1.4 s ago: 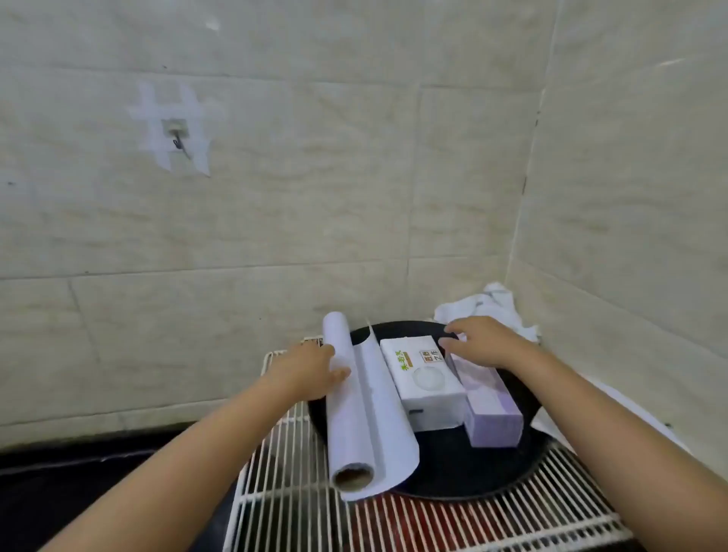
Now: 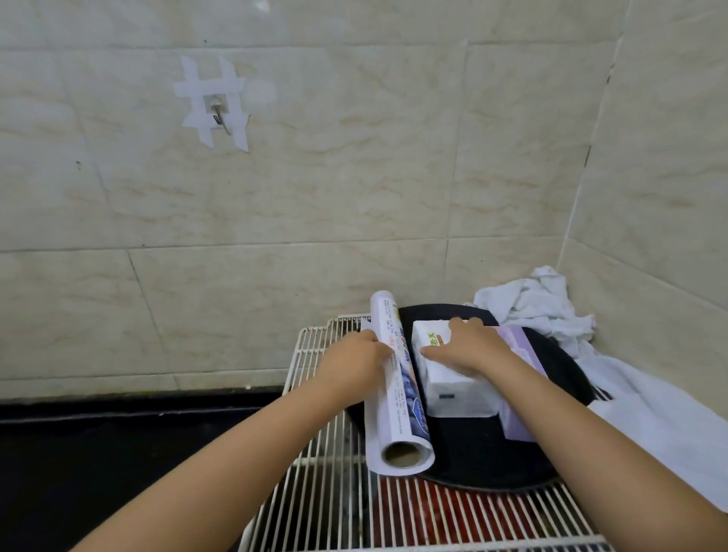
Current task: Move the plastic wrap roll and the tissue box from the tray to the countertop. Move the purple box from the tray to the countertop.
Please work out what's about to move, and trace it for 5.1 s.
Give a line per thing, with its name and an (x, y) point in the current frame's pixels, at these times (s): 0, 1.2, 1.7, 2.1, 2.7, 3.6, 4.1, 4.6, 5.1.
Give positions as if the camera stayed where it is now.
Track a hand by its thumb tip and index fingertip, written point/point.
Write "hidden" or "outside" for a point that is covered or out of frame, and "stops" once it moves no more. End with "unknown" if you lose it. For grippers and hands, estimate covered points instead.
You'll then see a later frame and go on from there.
thick plastic wrap roll: (394, 378) (317, 338) (53, 441) outside outside outside outside outside outside
white paper wrapper sheet: (398, 389) (318, 339) (27, 458) outside outside outside outside outside outside
full white tissue box: (455, 369) (440, 368) (186, 415) outside outside (42, 499) (30, 496) (31, 483) (31, 483)
left hand: (375, 357)/(385, 346) (326, 348)/(307, 326) outside outside outside outside outside outside/(78, 551) (332, 521)/(342, 468)
right hand: (420, 349)/(450, 323) (415, 367)/(429, 325) (126, 443)/(156, 359) outside outside outside/(21, 460) outside/(35, 455) outside outside

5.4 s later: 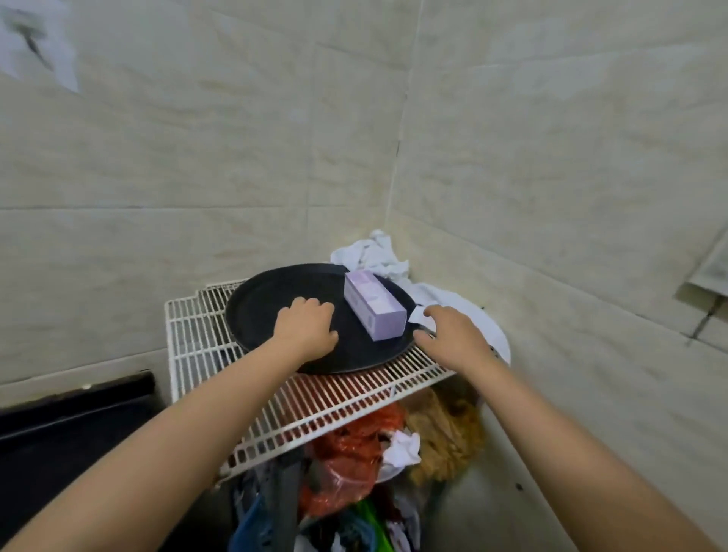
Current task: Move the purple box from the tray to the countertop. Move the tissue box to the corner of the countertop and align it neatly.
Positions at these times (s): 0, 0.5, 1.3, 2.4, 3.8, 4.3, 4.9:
purple box: (374, 304) (375, 305) outside outside outside stops
left hand: (337, 329)/(327, 310) (306, 331)/(285, 319) outside outside unknown
right hand: (413, 330)/(422, 310) (355, 307)/(376, 285) outside outside outside unknown

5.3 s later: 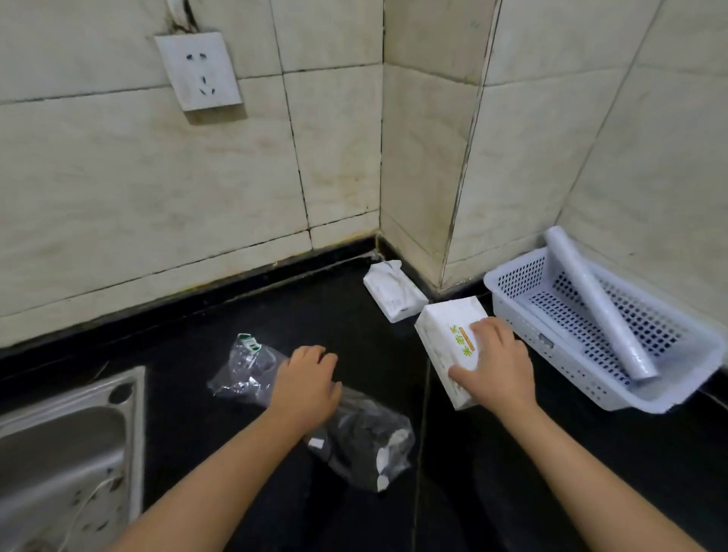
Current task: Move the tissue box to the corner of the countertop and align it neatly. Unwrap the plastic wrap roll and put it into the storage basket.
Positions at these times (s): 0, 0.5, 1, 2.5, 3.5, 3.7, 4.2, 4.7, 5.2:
full white tissue box: (460, 349) (472, 340) (412, 302) (398, 290) stops
opened crumpled tissue pack: (395, 290) (394, 287) (353, 285) (346, 294) hidden hidden hidden hidden hidden
left hand: (340, 377)/(334, 351) (406, 310)/(396, 304) (333, 297)/(328, 301) (397, 310)/(396, 295) unknown
right hand: (446, 369)/(469, 327) (463, 357)/(484, 323) (402, 317)/(419, 283) (441, 313)/(446, 281) unknown

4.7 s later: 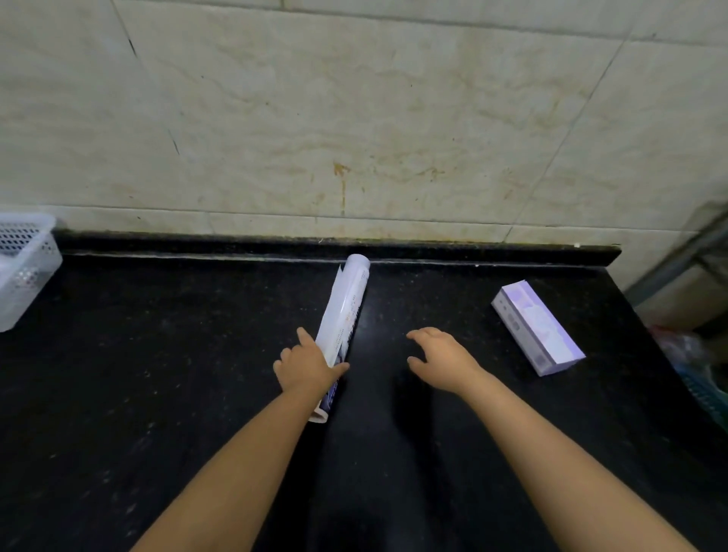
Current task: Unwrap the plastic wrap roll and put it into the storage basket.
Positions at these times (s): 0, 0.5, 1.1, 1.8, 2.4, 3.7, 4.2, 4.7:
thick plastic wrap roll: (339, 333) (323, 337) (189, 513) outside outside outside outside outside
white paper wrapper sheet: (336, 338) (323, 338) (192, 494) (36, 429) (21, 392) (50, 404) stops
left hand: (346, 362)/(295, 333) (324, 362)/(293, 353) outside/(113, 523) outside outside outside outside outside
right hand: (407, 358)/(406, 330) (411, 365)/(408, 335) (225, 523)/(196, 465) (18, 443)/(14, 400) (48, 393)/(40, 379) outside outside outside

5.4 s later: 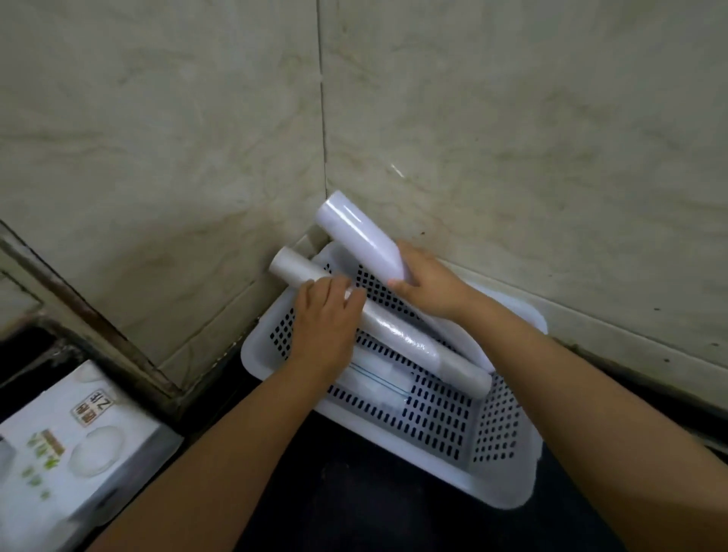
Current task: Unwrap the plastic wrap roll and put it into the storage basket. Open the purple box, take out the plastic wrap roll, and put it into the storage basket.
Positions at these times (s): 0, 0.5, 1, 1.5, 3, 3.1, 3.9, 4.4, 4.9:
thick plastic wrap roll: (407, 285) (393, 300) (404, 292) stops
left hand: (333, 356)/(353, 318) (332, 348)/(345, 307) (398, 396)/(407, 362) outside unknown
right hand: (383, 280)/(385, 246) (393, 294)/(388, 262) (512, 390)/(488, 352) outside unknown

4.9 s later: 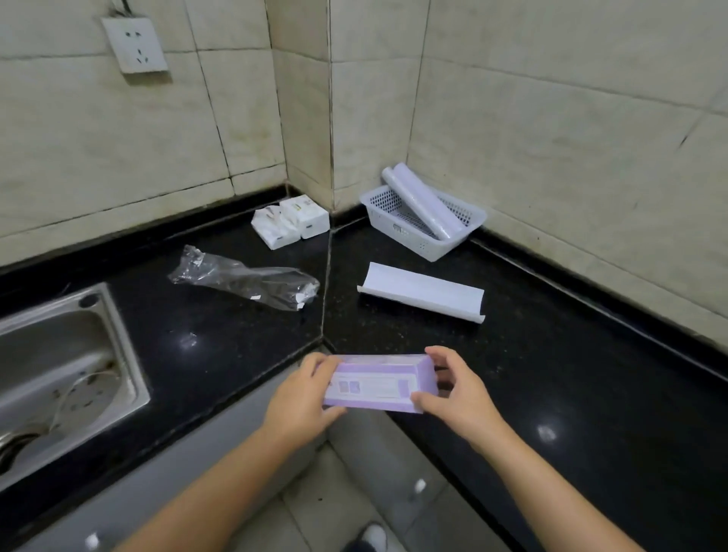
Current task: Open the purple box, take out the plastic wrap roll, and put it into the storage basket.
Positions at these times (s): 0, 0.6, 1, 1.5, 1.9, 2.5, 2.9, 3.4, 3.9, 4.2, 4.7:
purple box: (378, 382) (406, 333) (412, 347) (409, 349) (400, 352) (415, 329) (417, 306) (402, 327) (396, 327) (397, 321) (398, 319)
left hand: (347, 401)/(342, 354) (379, 346)/(392, 327) (372, 354)/(376, 334) (374, 352)/(375, 329) (363, 345)/(386, 318) (399, 318)/(400, 307) (410, 317)/(411, 290) (383, 343)/(412, 317) (369, 333)/(393, 318) stops
right hand: (410, 398)/(419, 349) (426, 336)/(416, 300) (442, 360)/(431, 321) (436, 357)/(443, 344) (430, 363)/(434, 349) (408, 359)/(423, 343) (421, 358)/(420, 343) (414, 330)/(425, 326) (434, 352)/(435, 334) (437, 343)/(453, 326) (409, 349)/(417, 340)

